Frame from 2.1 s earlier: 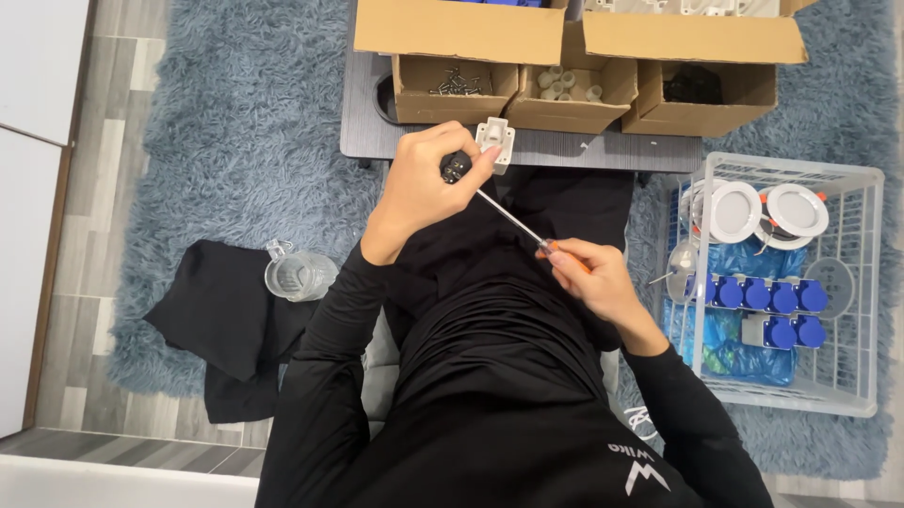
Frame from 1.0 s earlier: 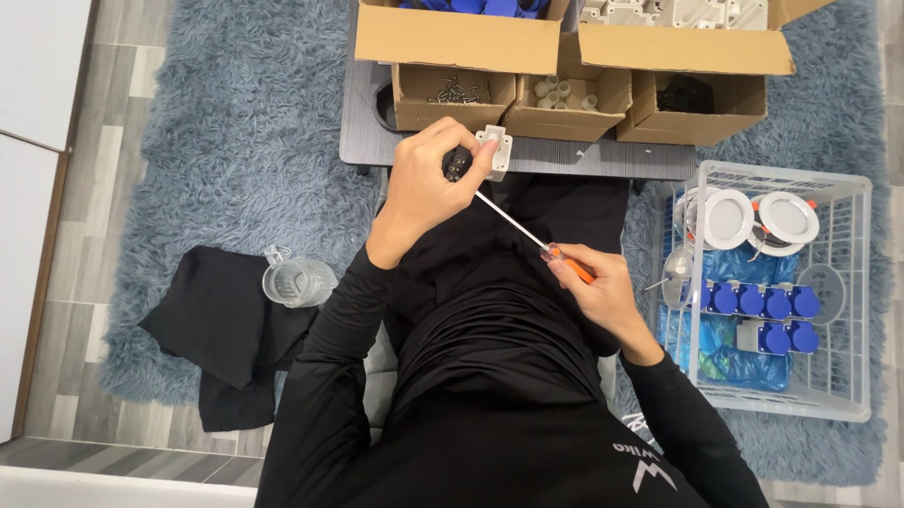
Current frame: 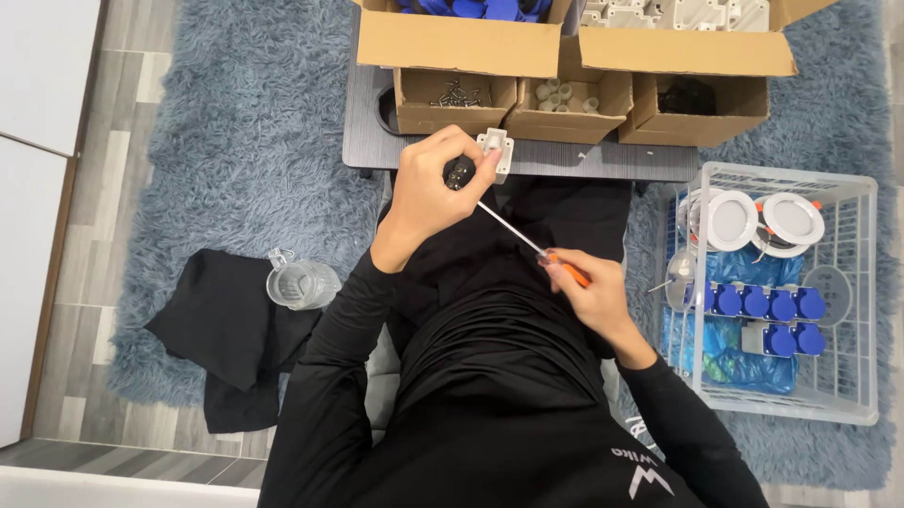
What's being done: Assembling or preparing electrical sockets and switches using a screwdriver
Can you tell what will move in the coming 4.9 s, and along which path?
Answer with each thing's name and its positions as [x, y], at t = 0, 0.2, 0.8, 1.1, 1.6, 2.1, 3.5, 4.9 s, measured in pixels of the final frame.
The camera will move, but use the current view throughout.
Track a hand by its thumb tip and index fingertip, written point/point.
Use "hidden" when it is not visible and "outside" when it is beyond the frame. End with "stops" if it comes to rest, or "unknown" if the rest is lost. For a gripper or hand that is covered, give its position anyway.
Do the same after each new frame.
orange-handled screwdriver: [540, 251] [535, 259] [521, 253] [521, 251] [473, 248] stops
blue socket cover with black insert: [459, 172] [465, 171] [444, 169] [481, 181] [503, 197] [526, 217] [532, 244] [545, 229]
left hand: [497, 152]/[475, 175] [502, 150]/[479, 172] [482, 156]/[466, 163] [511, 203]/[499, 160] [522, 203]/[526, 179] [525, 192]/[546, 207] [516, 202]/[554, 220] [544, 186]/[571, 189]
right hand: [548, 265]/[544, 257] [551, 265]/[535, 270] [542, 269]/[534, 262] [533, 267]/[534, 250] [538, 234]/[548, 199] [510, 236]/[536, 187] [512, 270]/[541, 216] [587, 180]/[565, 207]

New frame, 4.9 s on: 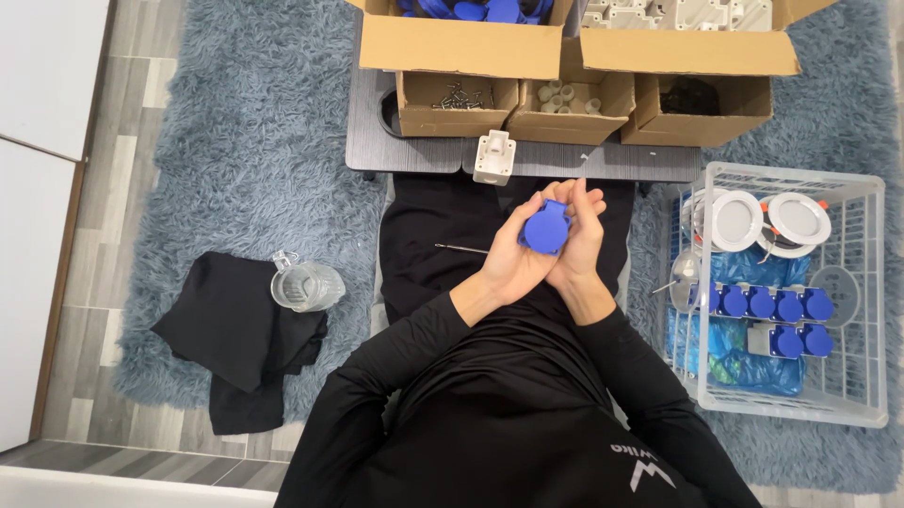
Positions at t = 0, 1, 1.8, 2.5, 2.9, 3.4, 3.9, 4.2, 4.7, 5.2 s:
blue socket cover with black insert: [545, 230] [541, 245] [536, 244] [529, 237] [517, 222] [529, 124] outside hidden hidden hidden
left hand: [543, 187]/[571, 190] [540, 201]/[541, 219] [534, 202]/[540, 225] [524, 203]/[526, 225] [515, 184]/[542, 191] [536, 148]/[535, 94] [473, 28]/[471, 3] [470, 132]/[474, 117] [512, 181]/[480, 122] [526, 187]/[501, 131]
right hand: [588, 180]/[566, 207] [567, 190]/[566, 220] [570, 195]/[576, 224] [568, 193]/[556, 228] [536, 202]/[546, 208] [580, 193]/[596, 154] [583, 191]/[580, 170] [574, 188]/[573, 168] [557, 195]/[573, 196] [566, 190]/[568, 199]

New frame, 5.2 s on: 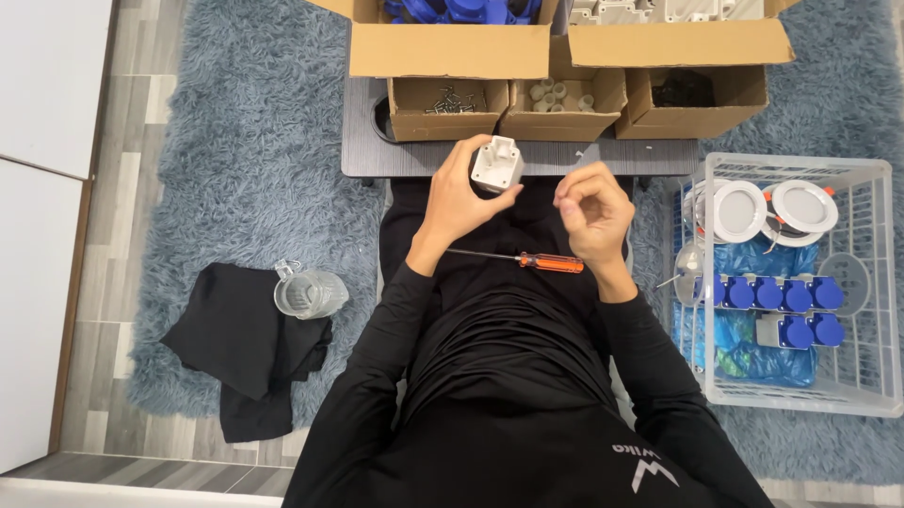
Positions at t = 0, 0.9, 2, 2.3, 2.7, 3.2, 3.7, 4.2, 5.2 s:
white square socket housing: [496, 165] [519, 193] [517, 186] [517, 183] [512, 185] [516, 178] [517, 173] [520, 172] [628, 15]
left hand: [519, 192]/[492, 138] [510, 204]/[510, 152] [511, 204]/[509, 151] [513, 206]/[507, 147] [501, 185]/[508, 150] [507, 195]/[500, 141] [511, 194]/[500, 143] [517, 203]/[505, 155] [524, 199]/[516, 154]
right hand: [556, 194]/[560, 202] [507, 229]/[519, 170] [525, 201]/[534, 151] [528, 203]/[536, 143] [521, 211]/[525, 158] [528, 203]/[535, 147] [529, 199]/[536, 148] [542, 174]/[531, 134] [624, 27]/outside

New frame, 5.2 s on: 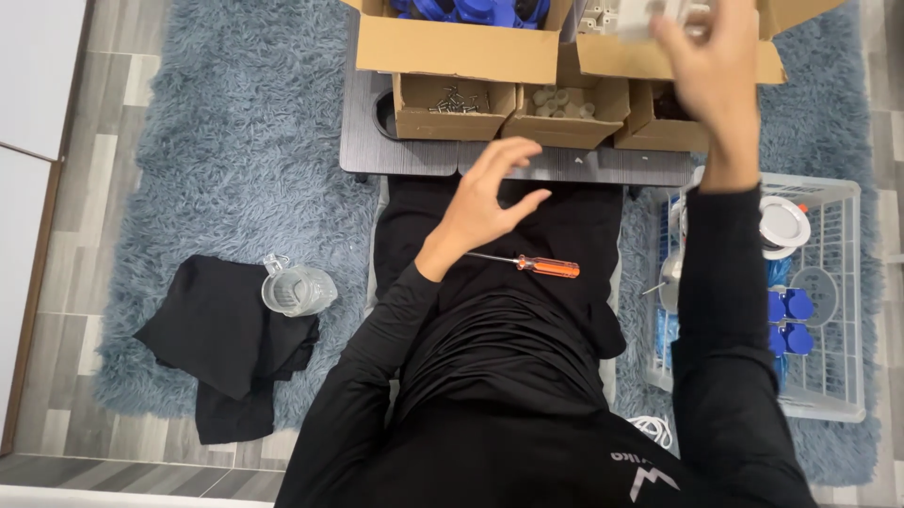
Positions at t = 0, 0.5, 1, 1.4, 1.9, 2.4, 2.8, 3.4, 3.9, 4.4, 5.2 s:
white square socket housing: [653, 14] [647, 0] outside outside stops
assembled white socket with blue lid: [775, 340] [775, 340] [775, 340] [775, 340] [775, 340] [777, 359] [799, 326] [551, 162] [516, 157] [513, 154] [512, 165]
left hand: [541, 196]/[537, 149] [540, 198]/[540, 165] [529, 217]/[530, 196] [391, 411]/[396, 397] [392, 398]/[383, 390] [452, 352]/[458, 348] [489, 283]/[496, 273] [522, 173]/[529, 141] [501, 154]/[508, 139] [516, 150]/[502, 133] [511, 162]/[503, 142]

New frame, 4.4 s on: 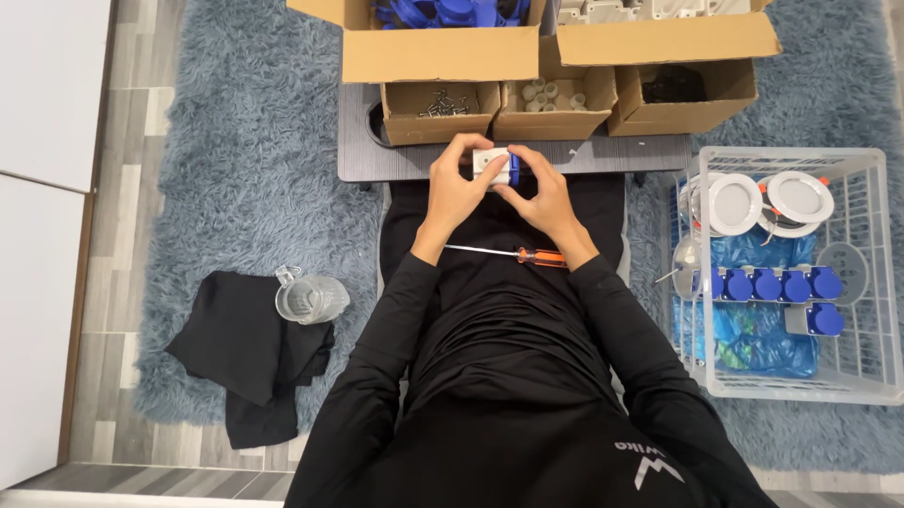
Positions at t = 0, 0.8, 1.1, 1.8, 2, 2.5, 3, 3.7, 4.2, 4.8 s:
left hand: [505, 161]/[490, 145] [501, 173]/[491, 154] [489, 172]/[499, 161] [490, 179]/[499, 167] [494, 179]/[494, 169] [495, 176]/[504, 163] [499, 174]/[486, 166] [510, 160]/[504, 152] [553, 121]/[542, 123] [522, 175]/[521, 155]
right hand: [494, 185]/[510, 148] [493, 190]/[509, 151] [494, 192]/[509, 153] [495, 197]/[510, 158] [495, 197]/[510, 160] [503, 192]/[518, 153] [500, 190]/[516, 149] [498, 190]/[516, 150] [503, 188]/[520, 147] [515, 213]/[528, 167]

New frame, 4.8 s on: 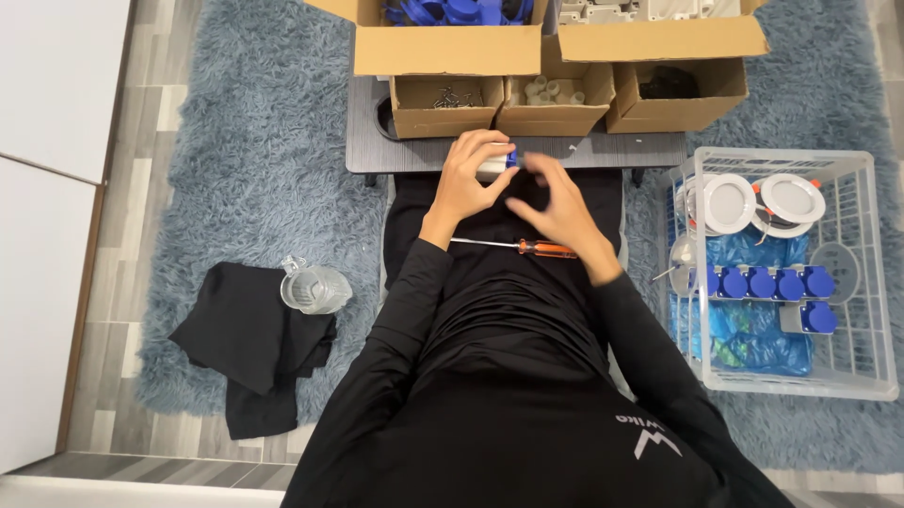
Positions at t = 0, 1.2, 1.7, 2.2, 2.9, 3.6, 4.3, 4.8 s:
orange-handled screwdriver: [516, 246] [594, 192] stops
right hand: [509, 205]/[522, 160] [642, 197]/[638, 188] [641, 194]/[636, 186] [647, 189]/[629, 192] [620, 207]/[624, 191] [628, 196]/[623, 186] [635, 187]/[621, 187] [634, 185]/[623, 186]

